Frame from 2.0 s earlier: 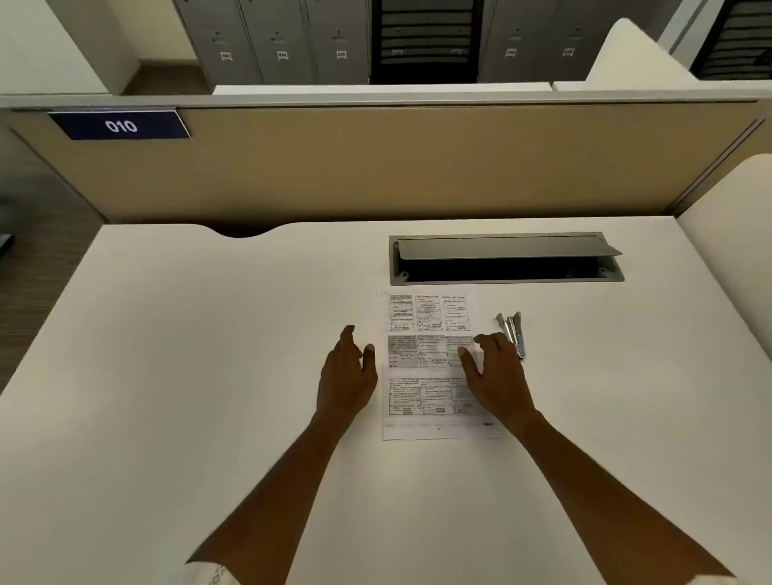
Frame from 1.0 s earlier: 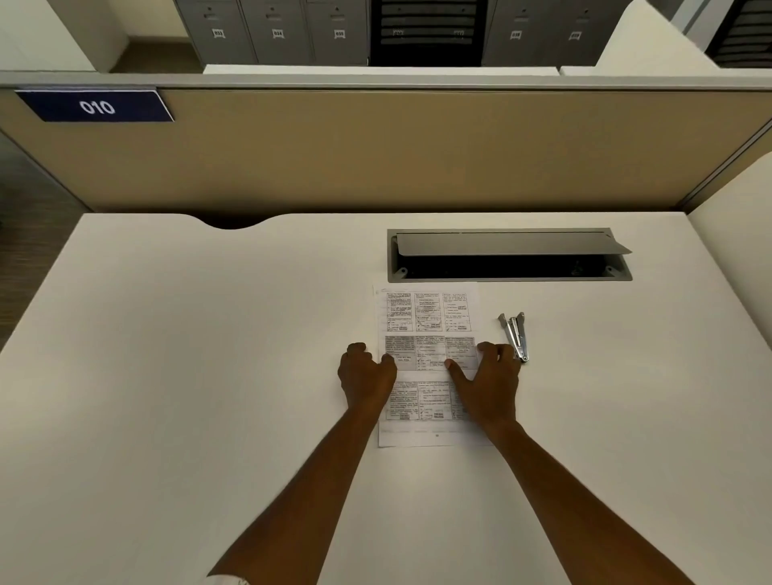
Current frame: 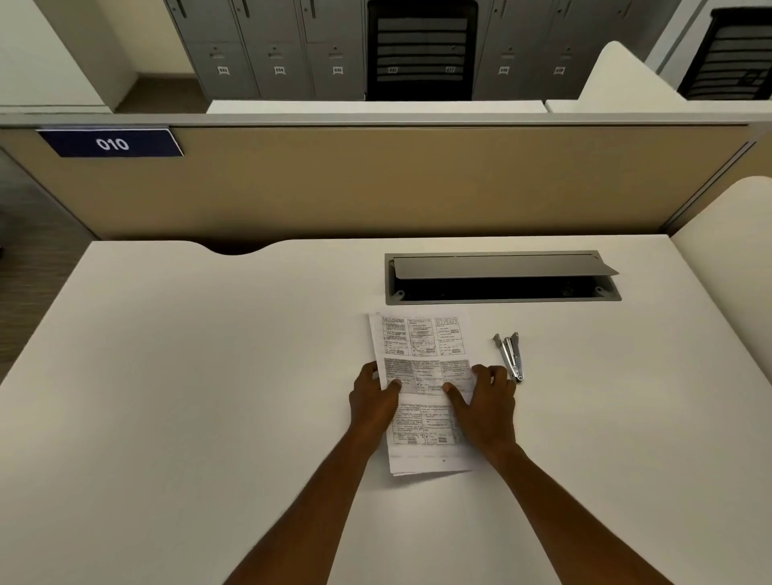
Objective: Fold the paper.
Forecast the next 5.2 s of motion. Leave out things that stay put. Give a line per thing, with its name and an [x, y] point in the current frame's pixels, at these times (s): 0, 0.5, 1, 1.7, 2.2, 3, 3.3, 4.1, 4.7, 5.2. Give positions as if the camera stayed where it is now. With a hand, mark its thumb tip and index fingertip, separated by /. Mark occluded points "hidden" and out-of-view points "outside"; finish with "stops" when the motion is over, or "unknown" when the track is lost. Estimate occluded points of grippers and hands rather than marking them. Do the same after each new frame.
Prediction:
stack of printed paper sheets: [428, 386] [420, 404] [399, 477] [389, 457] [377, 476] [382, 487] [344, 512] [388, 521] [396, 505] [369, 496]
left hand: [398, 380]/[388, 361] [387, 402]/[380, 381] [357, 465]/[351, 447] [317, 392]/[321, 386] [274, 347]/[297, 358] [305, 412]/[314, 386] [329, 439]/[329, 417] [295, 438]/[257, 381] [305, 439]/[309, 428] [325, 412]/[326, 398]
right hand: [447, 384]/[473, 371] [458, 391]/[479, 377] [443, 464]/[448, 456] [454, 449]/[458, 429] [468, 445]/[462, 418] [482, 421]/[496, 399] [381, 485]/[404, 410] [507, 462]/[472, 443] [505, 435]/[488, 416] [457, 456]/[450, 443]

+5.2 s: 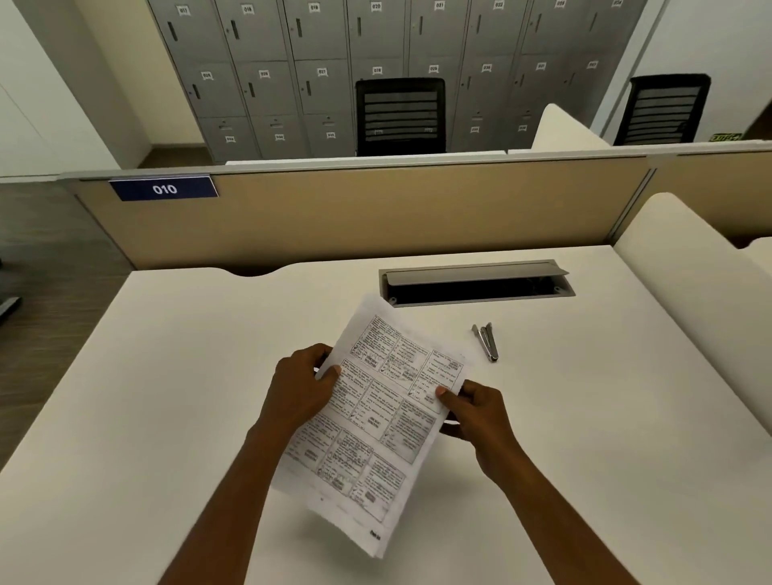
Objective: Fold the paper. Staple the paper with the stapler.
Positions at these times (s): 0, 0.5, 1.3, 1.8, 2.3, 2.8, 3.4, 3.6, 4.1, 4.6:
stack of printed paper sheets: [374, 420] [370, 433] [358, 435] [356, 434] stops
small metal stapler: [486, 341] [486, 341] [486, 341] [486, 341] [484, 335] [472, 346] [453, 367] [462, 378] [449, 387] [440, 426]
left hand: [338, 363]/[338, 356] [359, 383]/[356, 360] [397, 463]/[394, 421] [426, 437]/[413, 402] [423, 429]/[411, 393] [424, 428]/[412, 390] [435, 382]/[439, 360] [434, 389]/[436, 374] [433, 404]/[432, 383] [426, 394]/[426, 385]
right hand: [439, 391]/[434, 384] [431, 425]/[429, 418] [449, 426]/[450, 422] [459, 399]/[465, 403] [481, 353]/[495, 352] [475, 365]/[476, 369] [441, 377]/[445, 368] [444, 383]/[446, 373] [439, 394]/[436, 379] [432, 407]/[424, 398]

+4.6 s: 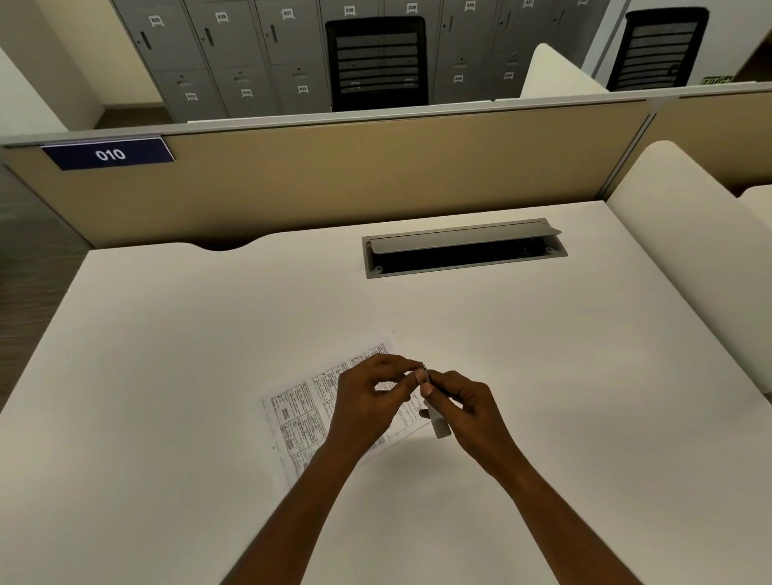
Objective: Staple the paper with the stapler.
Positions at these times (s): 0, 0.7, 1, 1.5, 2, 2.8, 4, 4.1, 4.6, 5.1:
small metal stapler: [434, 408] [437, 396] [443, 396] [456, 407] [442, 409] [439, 409] [441, 409] [441, 409] [437, 407] [438, 403]
left hand: [418, 371]/[417, 362] [414, 386]/[420, 387] [415, 386]/[421, 388] [429, 408]/[422, 375] [421, 416]/[416, 380] [416, 415]/[418, 389] [418, 413]/[419, 390] [418, 414]/[419, 392] [423, 416]/[420, 397] [424, 417]/[420, 398]
right hand: [424, 385]/[416, 375] [431, 400]/[426, 373] [438, 401]/[433, 380] [459, 409]/[450, 399] [446, 408]/[435, 398] [433, 409]/[431, 408] [440, 409]/[432, 403] [438, 409]/[430, 405] [430, 410]/[424, 405] [430, 409]/[425, 400]

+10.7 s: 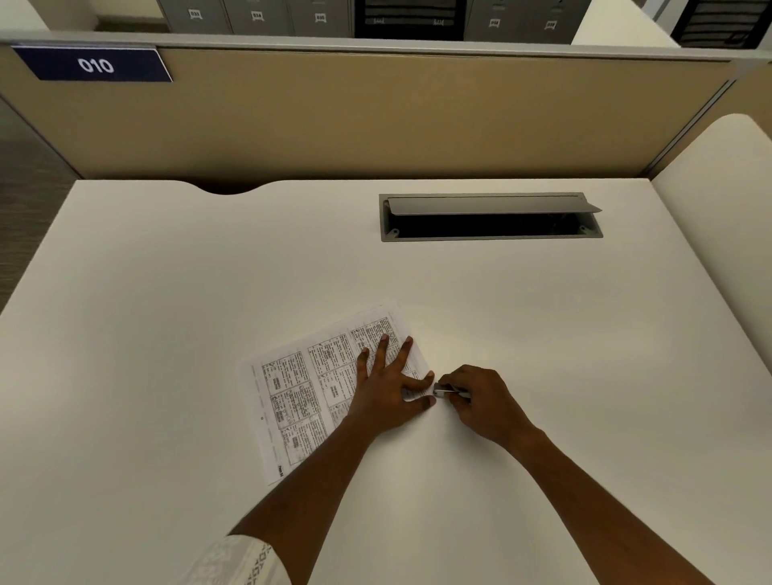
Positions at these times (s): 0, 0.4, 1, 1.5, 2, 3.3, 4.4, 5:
small metal stapler: [452, 391] [450, 386] [452, 384] [454, 390] [449, 394] [453, 389] [479, 363] [475, 353]
left hand: [432, 395]/[433, 379] [435, 394]/[432, 378] [436, 394]/[430, 377] [430, 395]/[431, 371] [431, 394]/[433, 377] [431, 395]/[434, 376] [438, 353]/[428, 339] [456, 346]/[456, 339]
right hand: [451, 390]/[441, 384] [445, 390]/[436, 382] [440, 380]/[441, 375] [453, 395]/[440, 384] [456, 396]/[438, 391] [445, 390]/[439, 382] [468, 362]/[465, 341] [483, 350]/[481, 347]

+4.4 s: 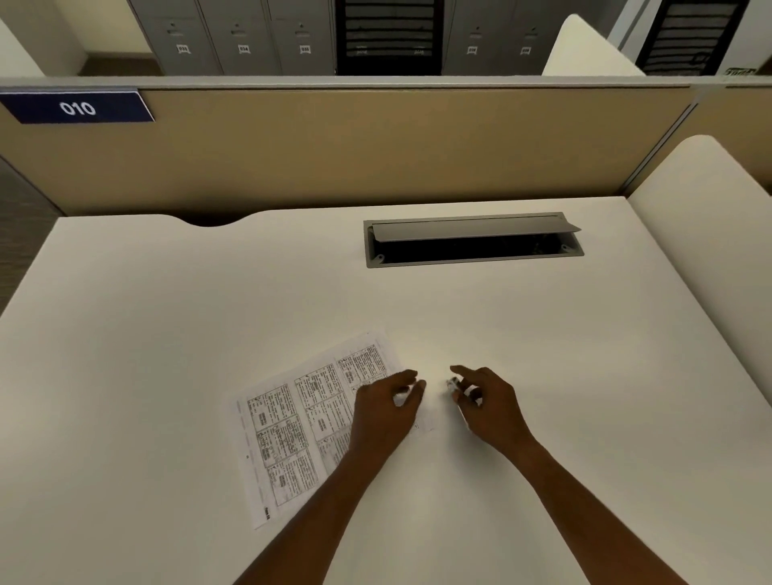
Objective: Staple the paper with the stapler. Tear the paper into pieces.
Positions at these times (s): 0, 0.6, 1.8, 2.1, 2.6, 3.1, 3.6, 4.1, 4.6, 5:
stack of printed paper sheets: [328, 422] [328, 422] [328, 422] [328, 422] [328, 422] [328, 422] [332, 422] [329, 423] [325, 411] [356, 365]
small metal stapler: [467, 390] [462, 381] [481, 315] [478, 312] [481, 309] [480, 309] [480, 309] [480, 309] [480, 309] hidden
left hand: [425, 382]/[415, 367] [443, 374]/[443, 367] [397, 379]/[388, 379] [398, 380]/[389, 380] [399, 378]/[388, 381] [392, 367]/[385, 367] [391, 416]/[387, 412] [397, 413]/[388, 402] [371, 381]/[374, 362] [339, 321]/[340, 302]
right hand: [457, 389]/[452, 368] [469, 377]/[469, 374] [480, 329]/[484, 333] [482, 328]/[485, 330] [479, 329]/[486, 331] [447, 394]/[454, 384] [414, 414]/[429, 407] [413, 406]/[416, 405] [393, 360]/[390, 350] [384, 321]/[382, 285]

